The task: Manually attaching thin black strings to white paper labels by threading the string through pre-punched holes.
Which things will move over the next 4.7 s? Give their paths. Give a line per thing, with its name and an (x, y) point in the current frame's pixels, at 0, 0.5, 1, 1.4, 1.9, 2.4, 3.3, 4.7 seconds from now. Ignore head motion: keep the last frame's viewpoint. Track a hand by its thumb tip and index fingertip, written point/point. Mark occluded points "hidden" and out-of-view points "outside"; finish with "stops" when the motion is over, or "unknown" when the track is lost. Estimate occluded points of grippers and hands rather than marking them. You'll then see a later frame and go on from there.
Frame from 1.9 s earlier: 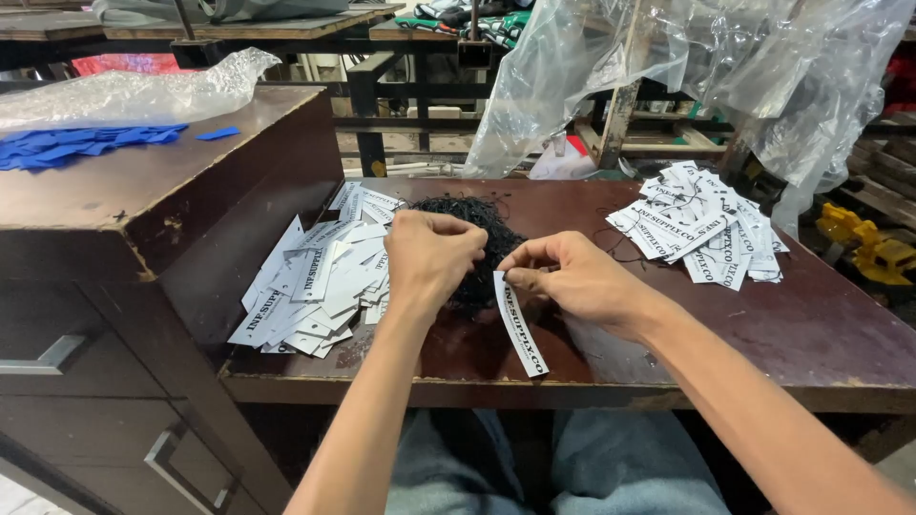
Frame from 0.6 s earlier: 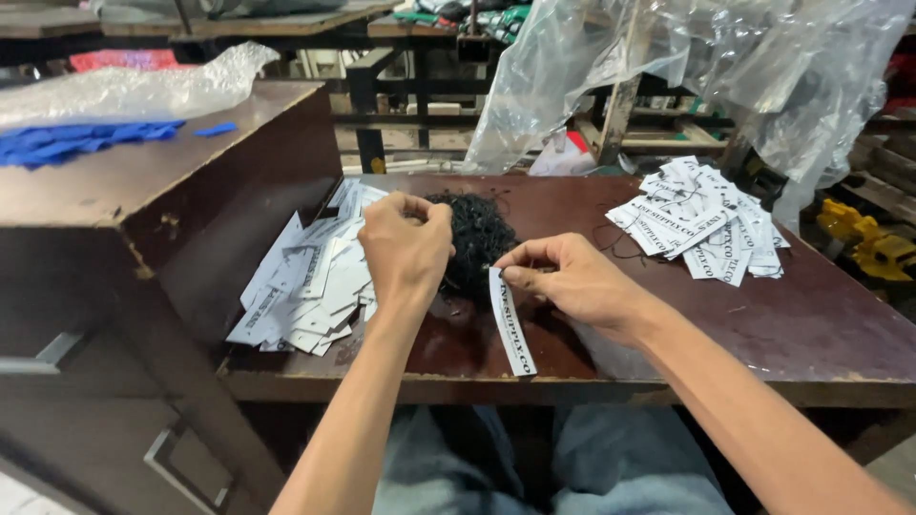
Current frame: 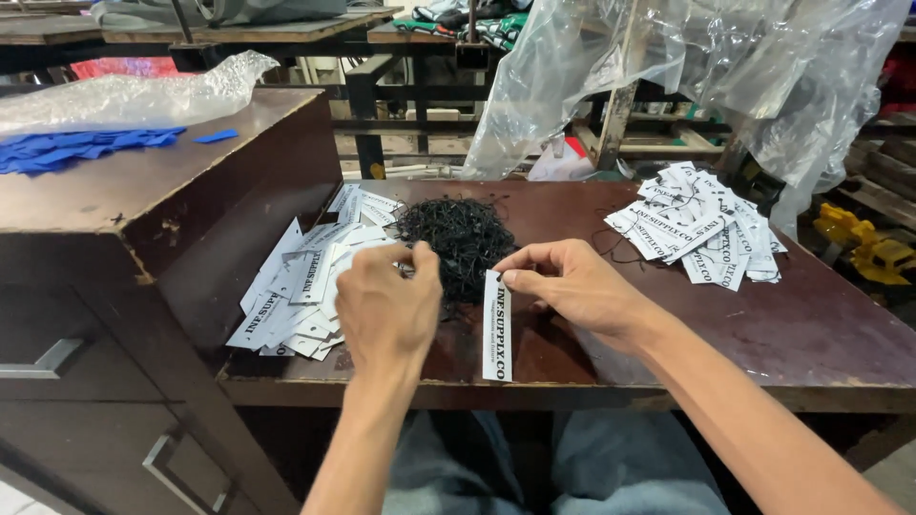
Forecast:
white paper label: (497, 326) (491, 339) (479, 335) (478, 334) (471, 299) (513, 261) (696, 191) (677, 208)
thin black string: hidden (504, 279) (546, 261) (568, 262) (573, 264) (516, 231) hidden hidden
left hand: (422, 253)/(437, 274) (498, 313)/(488, 288) (490, 306)/(464, 305) (488, 305)/(471, 310) (480, 268)/(475, 275) (513, 237)/(506, 237) (521, 287)/(522, 308) (319, 283)/(309, 261)
right hand: (502, 277)/(491, 276) (519, 279)/(508, 270) (600, 248)/(587, 243) (626, 250)/(614, 246) (632, 273)/(620, 270) (525, 290)/(525, 315) (707, 210)/(710, 217) (527, 294)/(523, 291)

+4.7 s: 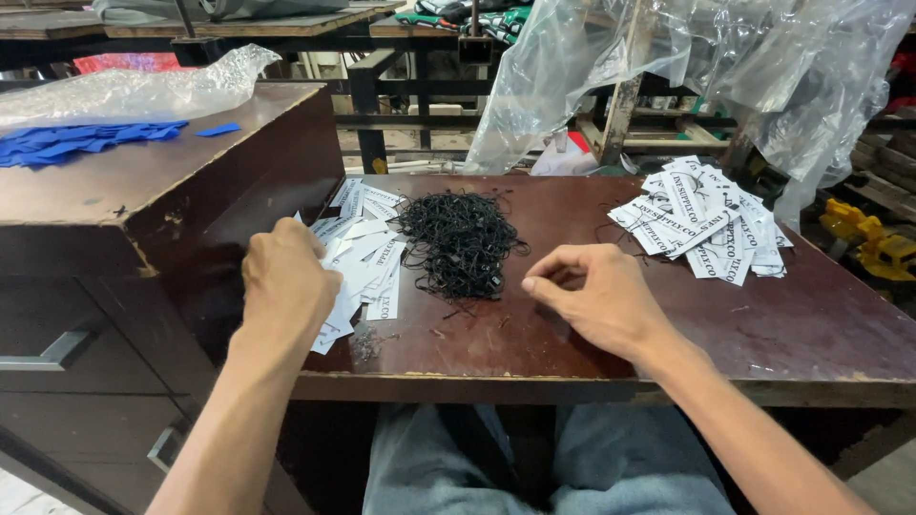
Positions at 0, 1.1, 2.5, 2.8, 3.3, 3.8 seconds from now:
white paper label: hidden hidden (469, 293) (467, 307) (475, 314) (477, 316)
left hand: (321, 276)/(311, 254) (306, 271)/(318, 275) (477, 268)/(477, 259) (482, 281)/(468, 250) (493, 283)/(489, 262) (496, 283)/(492, 264)
right hand: (530, 287)/(526, 283) (472, 299)/(466, 301) (520, 254)/(509, 262) (511, 252)/(504, 264) (488, 263)/(487, 280) (492, 245)/(484, 288)

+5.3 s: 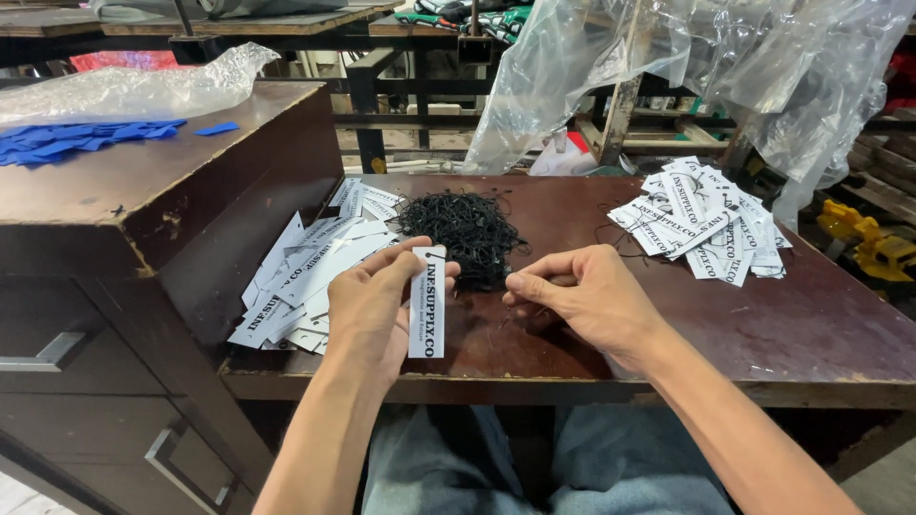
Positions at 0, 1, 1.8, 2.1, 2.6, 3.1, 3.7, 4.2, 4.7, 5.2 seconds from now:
white paper label: (426, 302) (399, 296) (392, 307) (393, 300) (389, 297) (396, 285) (395, 307) (398, 310) (418, 298) (421, 299)
thin black string: (472, 278) hidden (432, 298) (446, 301) hidden hidden hidden hidden hidden hidden
left hand: (424, 265)/(430, 243) (422, 242)/(413, 230) (420, 257)/(412, 244) (429, 249)/(418, 236) (415, 242)/(408, 230) (418, 229)/(413, 216) (414, 245)/(418, 233) (430, 252)/(431, 242) (443, 239)/(440, 231) (437, 240)/(431, 233)
right hand: (504, 281)/(504, 287) (467, 289)/(464, 265) (527, 262)/(524, 247) (475, 288)/(472, 271) (510, 268)/(492, 249) (521, 273)/(492, 259) (519, 273)/(492, 261) (519, 274)/(492, 261) (450, 269)/(441, 261) (473, 283)/(464, 267)

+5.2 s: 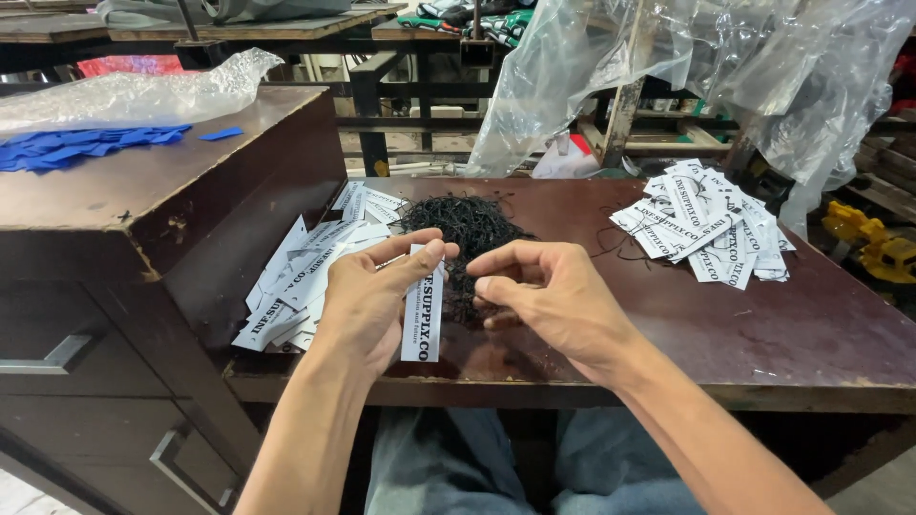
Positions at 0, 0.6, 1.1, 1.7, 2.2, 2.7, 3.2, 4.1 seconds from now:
white paper label: (424, 303) (411, 284) (466, 267) (693, 173) (724, 208) stops
left hand: (440, 244)/(434, 237) (413, 226)/(408, 219) (465, 215)/(456, 212) (447, 242)/(451, 258) (458, 269)/(464, 298) (415, 251)/(419, 244) (342, 267)/(339, 253) (373, 264)/(373, 252)
right hand: (476, 287)/(467, 270) (533, 306)/(522, 291) (482, 281)/(474, 276) (710, 191)/(708, 182) (735, 202)/(743, 207) (533, 274)/(524, 266) (513, 303)/(512, 297) (433, 281)/(434, 290)

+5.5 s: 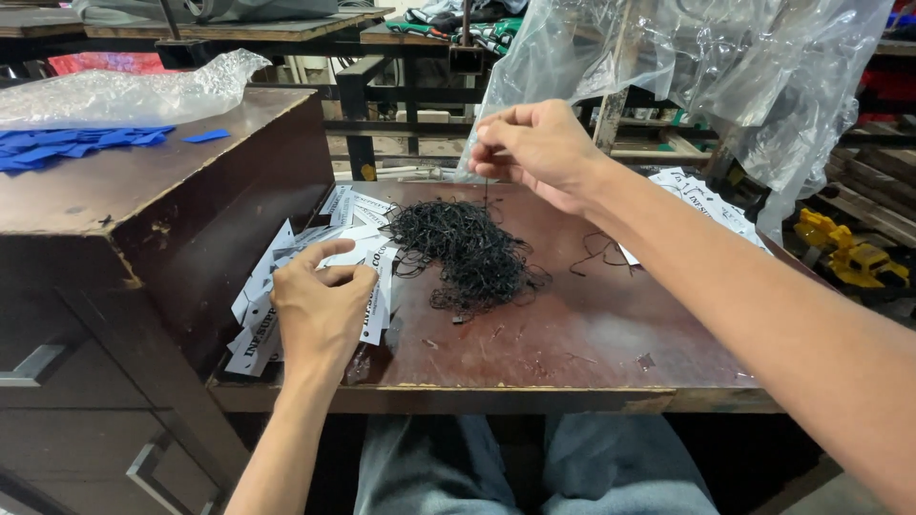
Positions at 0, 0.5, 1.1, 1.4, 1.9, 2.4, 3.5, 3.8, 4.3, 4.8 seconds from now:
white paper label: hidden hidden hidden (379, 285) (438, 282) (472, 271) (438, 237) (451, 248) (471, 239) (440, 226)
thin black string: (487, 190) (500, 188) (511, 187) (516, 187) (513, 182) (509, 177) (524, 178) (517, 177) (502, 175) (482, 227)
left hand: (360, 279)/(356, 251) (365, 275)/(367, 254) (365, 278)/(370, 259) (366, 258)/(363, 247) (448, 264)/(383, 213) (501, 276)/(475, 256) (456, 238)/(462, 234) (462, 260)/(464, 242) (495, 243)/(499, 243) (459, 227)/(473, 226)
right hand: (479, 131)/(473, 133) (483, 128)/(478, 130) (509, 97)/(507, 129) (502, 134)/(502, 160) (512, 111)/(511, 141) (514, 92)/(511, 112) (548, 116)/(542, 135) (545, 110)/(535, 124) (520, 97)/(522, 116) (494, 215)/(492, 225)

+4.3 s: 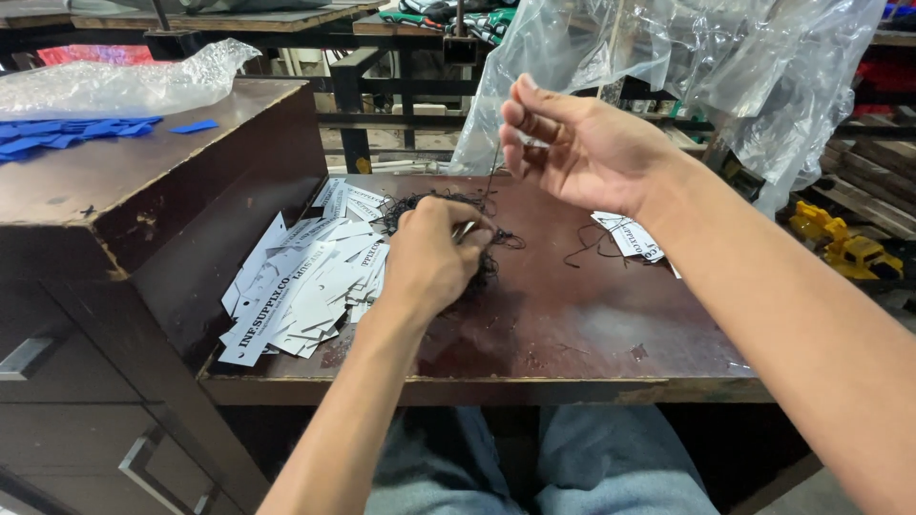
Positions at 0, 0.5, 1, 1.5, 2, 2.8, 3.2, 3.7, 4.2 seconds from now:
white paper label: (464, 230) (432, 217) (399, 203) (415, 249) (432, 294) (454, 265) (434, 260) (419, 254) (421, 247)
thin black string: (494, 164) (475, 218) (470, 233) hidden hidden hidden hidden hidden hidden
tangled pile of black strings: (455, 236) (455, 250) (446, 256) (446, 237) stops
left hand: (487, 234)/(492, 235) (451, 218)/(465, 216) (428, 216)/(437, 212) (429, 216)/(339, 200) (462, 269)/(454, 241) (431, 255)/(420, 251) (461, 265)/(438, 250) (460, 270)/(433, 256) (468, 275)/(435, 251)
right hand: (512, 84)/(514, 104) (487, 205)/(485, 216) (477, 230)/(479, 228) (481, 202)/(482, 202) (485, 253)/(483, 250) (508, 247)/(500, 243) (470, 251)/(464, 254) (468, 274)/(463, 277) (464, 270)/(459, 277)

